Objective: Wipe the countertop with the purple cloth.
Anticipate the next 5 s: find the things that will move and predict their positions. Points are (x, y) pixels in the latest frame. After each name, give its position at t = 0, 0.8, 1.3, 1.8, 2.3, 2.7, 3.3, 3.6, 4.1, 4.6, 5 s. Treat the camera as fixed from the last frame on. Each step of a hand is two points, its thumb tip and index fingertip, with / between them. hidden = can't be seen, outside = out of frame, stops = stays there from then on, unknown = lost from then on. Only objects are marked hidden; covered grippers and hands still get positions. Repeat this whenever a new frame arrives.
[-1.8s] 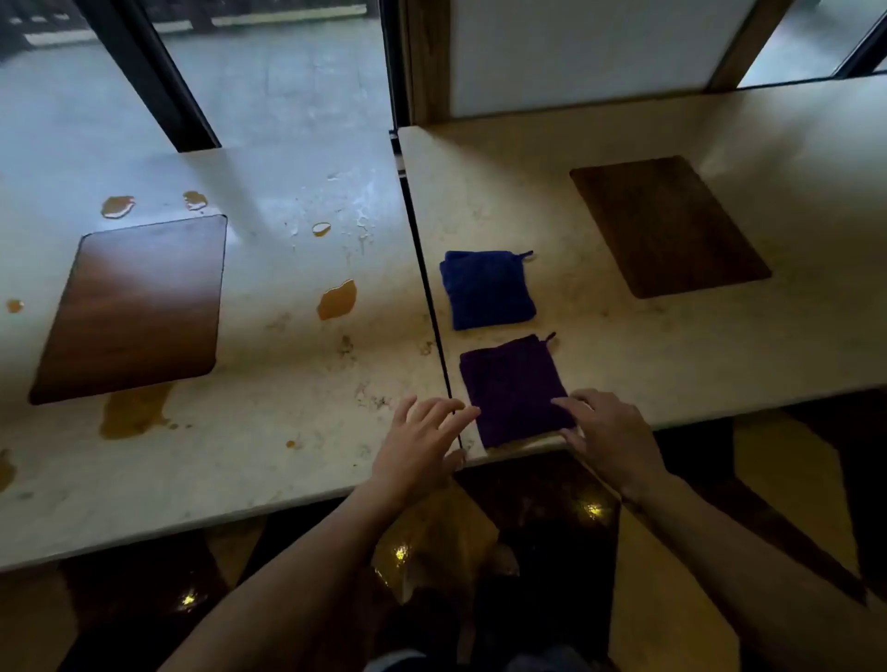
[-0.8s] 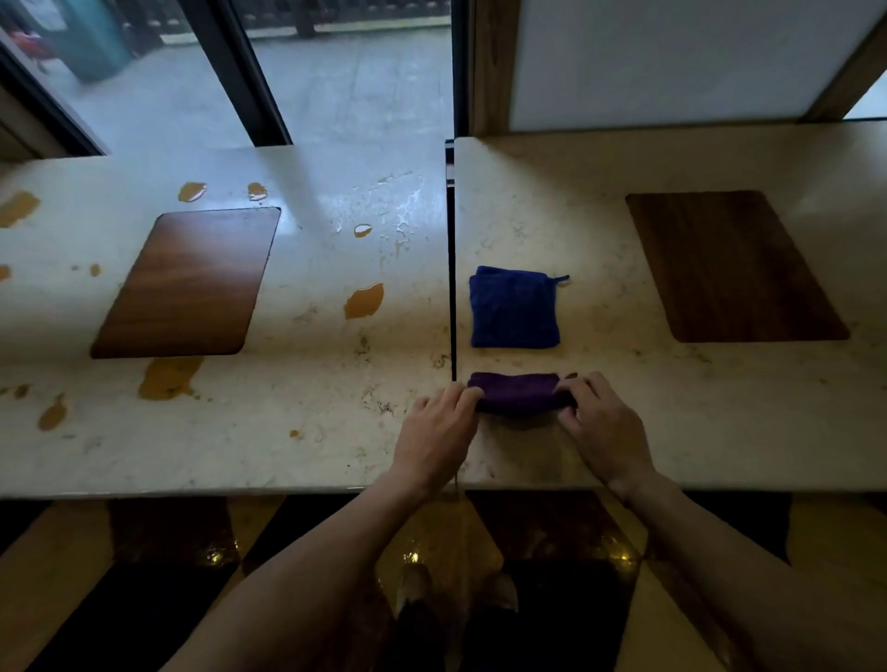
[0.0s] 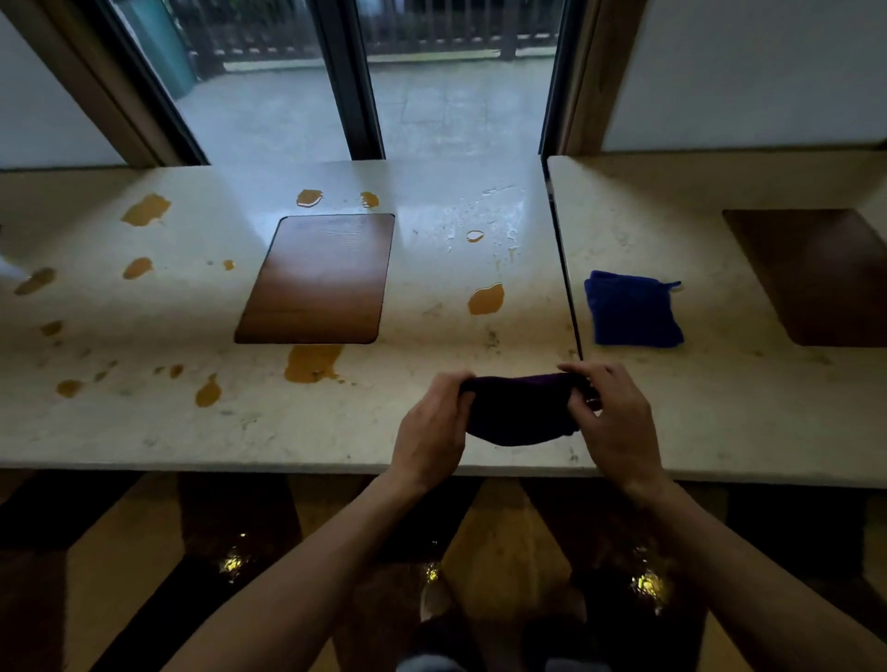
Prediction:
purple cloth: (521, 407) (555, 425) (543, 417) (512, 359) (501, 269) (494, 206) (474, 173) (464, 214) (496, 370) (446, 384) (449, 248)
left hand: (468, 394)/(474, 381) (509, 389)/(512, 387) (436, 351)/(432, 340) (381, 303)/(367, 284) (383, 287)/(367, 271) (385, 285)/(366, 277) (384, 287)/(366, 275) (383, 285)/(365, 273) (381, 283)/(367, 267) (369, 287)/(364, 264) (365, 293)/(364, 268)
right hand: (574, 390)/(564, 364) (594, 394)/(583, 372) (509, 442)/(513, 401) (480, 369)/(490, 333) (471, 281)/(475, 255) (468, 212)/(470, 191) (448, 180)/(446, 167) (439, 227)/(432, 206) (462, 397)/(466, 358) (410, 395)/(426, 359) (418, 248)/(427, 225)

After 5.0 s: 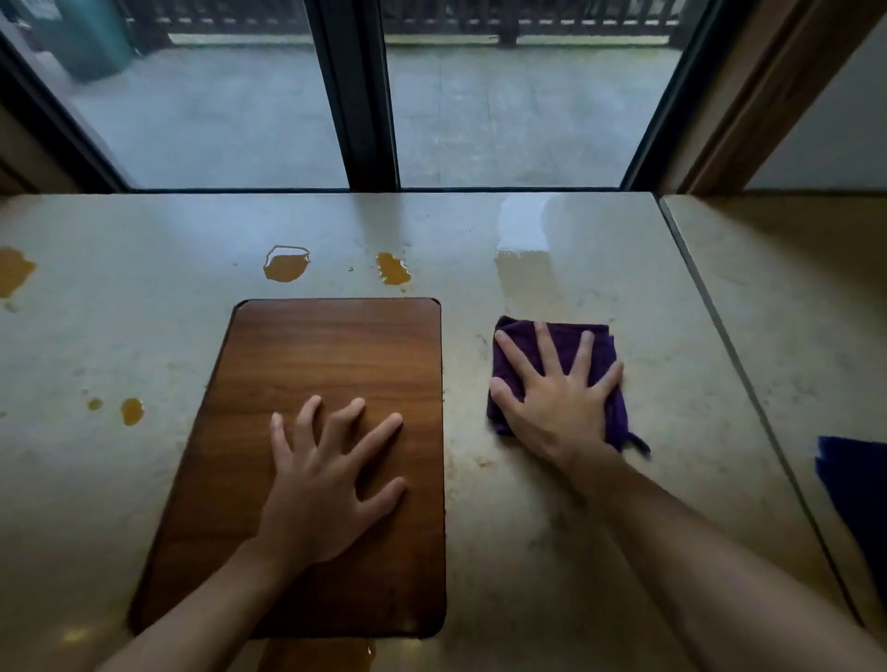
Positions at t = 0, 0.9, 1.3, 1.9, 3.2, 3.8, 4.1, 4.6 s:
purple cloth: (556, 384) (396, 284) (404, 578) outside (282, 268) outside outside outside
left hand: (405, 487)/(396, 419) (382, 466)/(370, 416) (171, 570)/(168, 524) (108, 562)/(108, 508) (124, 530)/(124, 484) (84, 570)/(100, 511) (1, 628)/(36, 551) outside/(32, 547)
right hand: (494, 378)/(505, 331) (351, 311)/(341, 275) (335, 636)/(331, 557) outside (235, 277)/(230, 247) outside/(181, 669) outside/(190, 619) (278, 665)/(306, 576)

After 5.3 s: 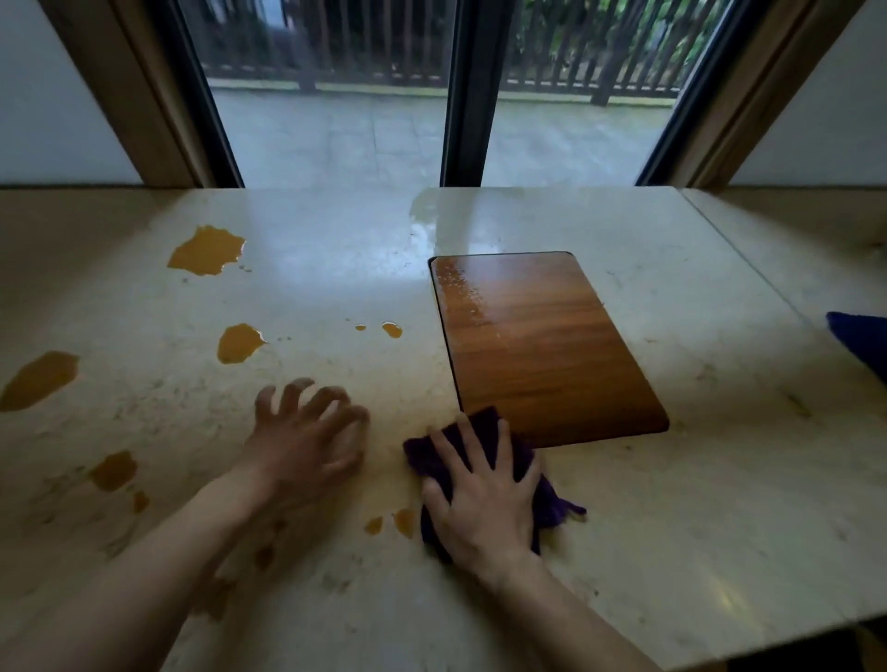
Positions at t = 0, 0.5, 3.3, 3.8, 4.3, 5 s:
purple cloth: (481, 485) (464, 249) (324, 235) (301, 466) outside (340, 273)
left hand: (359, 457)/(364, 415) (365, 440)/(364, 419) (7, 473)/outside (8, 468)/outside outside (41, 305)/(40, 283)
right hand: (429, 464)/(438, 413) (430, 231)/(444, 218) (288, 232)/(285, 221) (257, 477)/(263, 434) (155, 668)/(206, 593) (307, 248)/(326, 235)

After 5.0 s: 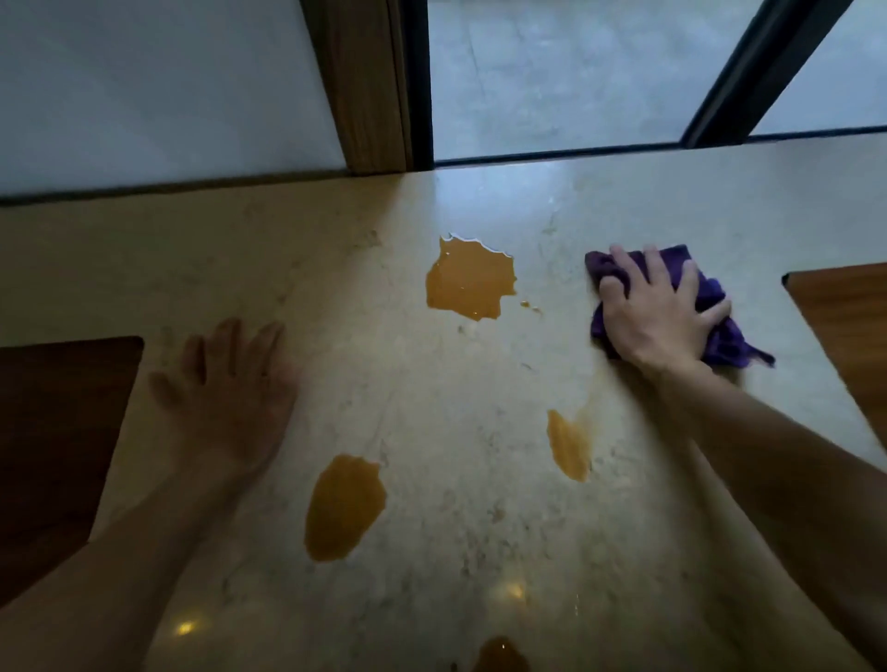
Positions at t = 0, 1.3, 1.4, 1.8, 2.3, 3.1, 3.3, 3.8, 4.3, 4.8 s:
purple cloth: (660, 308) outside outside outside (532, 274) (445, 400) (514, 647) outside (414, 433) (385, 221)

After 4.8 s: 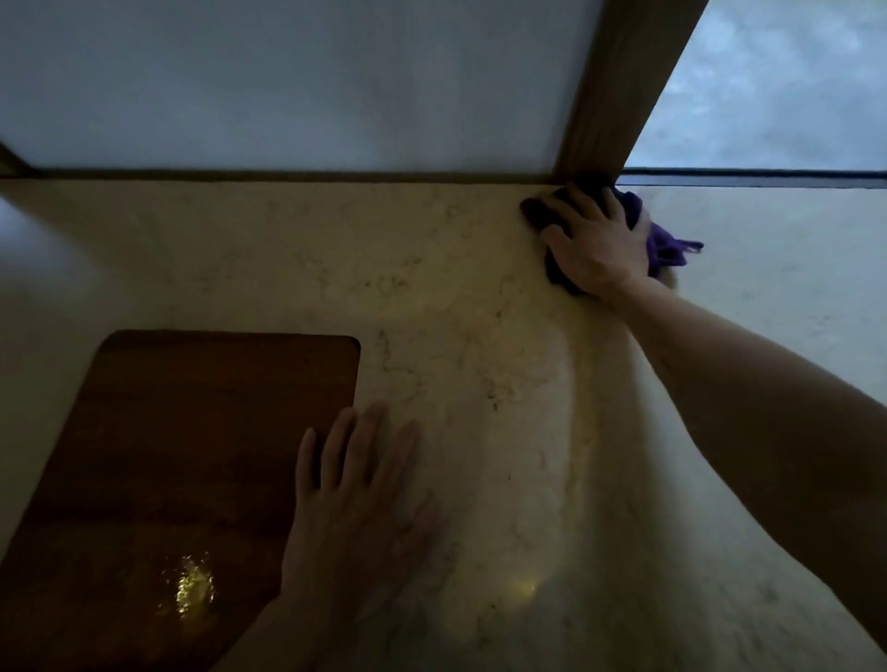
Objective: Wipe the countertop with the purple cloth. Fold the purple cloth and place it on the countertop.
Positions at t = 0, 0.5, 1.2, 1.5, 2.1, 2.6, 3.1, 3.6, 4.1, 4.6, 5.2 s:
purple cloth: (599, 238) (585, 563) outside outside (591, 250) (467, 380) outside outside outside hidden hidden
left hand: (432, 502)/(408, 431) (431, 501)/(407, 430) outside/(266, 636) (260, 616)/(247, 540) (262, 608)/(253, 534) (256, 611)/(249, 536) outside outside outside unknown
right hand: (547, 227)/(545, 202) (520, 584)/(485, 513) outside outside (539, 235)/(554, 214) (407, 406)/(387, 364) outside outside outside unknown

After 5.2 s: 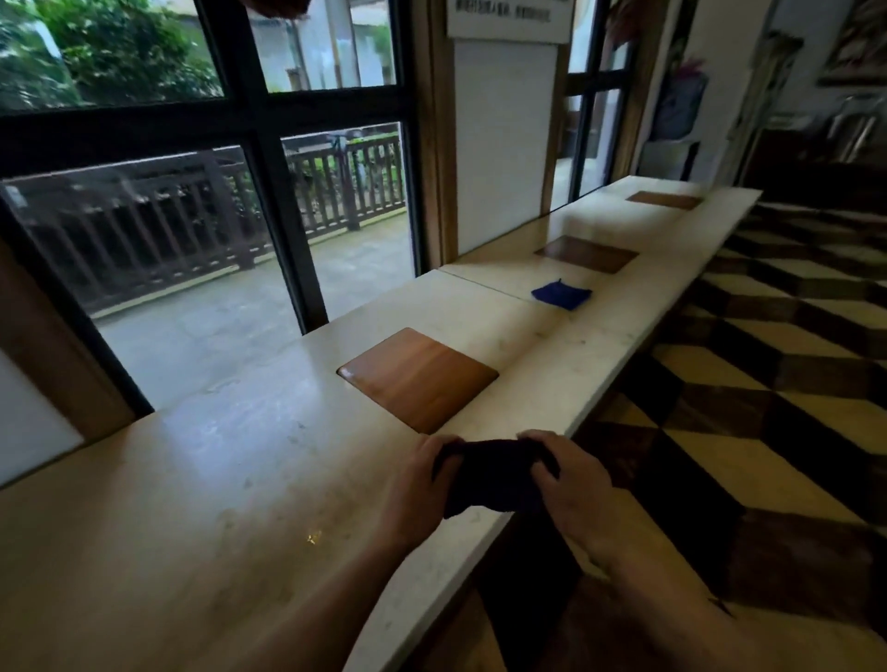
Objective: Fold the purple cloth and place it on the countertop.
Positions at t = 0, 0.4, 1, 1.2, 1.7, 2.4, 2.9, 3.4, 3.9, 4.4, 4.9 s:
purple cloth: (495, 475) (558, 406) (694, 359) (750, 346) (800, 294) (710, 237) (641, 223) (619, 235) (626, 248) (628, 283) (635, 302)
left hand: (458, 448)/(469, 438) (529, 374)/(539, 371) (679, 334)/(693, 328) (734, 317)/(746, 312) (777, 273)/(782, 272) (692, 222)/(691, 226) (628, 215)/(624, 218) (609, 233)/(603, 237) (614, 245)/(607, 247) (632, 296)/(625, 290) (638, 313)/(632, 311)
right hand: (537, 459)/(522, 433) (596, 397)/(587, 377) (755, 347)/(747, 336) (814, 329)/(803, 321) (851, 279)/(839, 273) (735, 225)/(730, 221) (655, 215)/(648, 213) (621, 225)/(615, 224) (627, 233)/(619, 234) (638, 278)/(627, 279) (654, 300)/(638, 302)

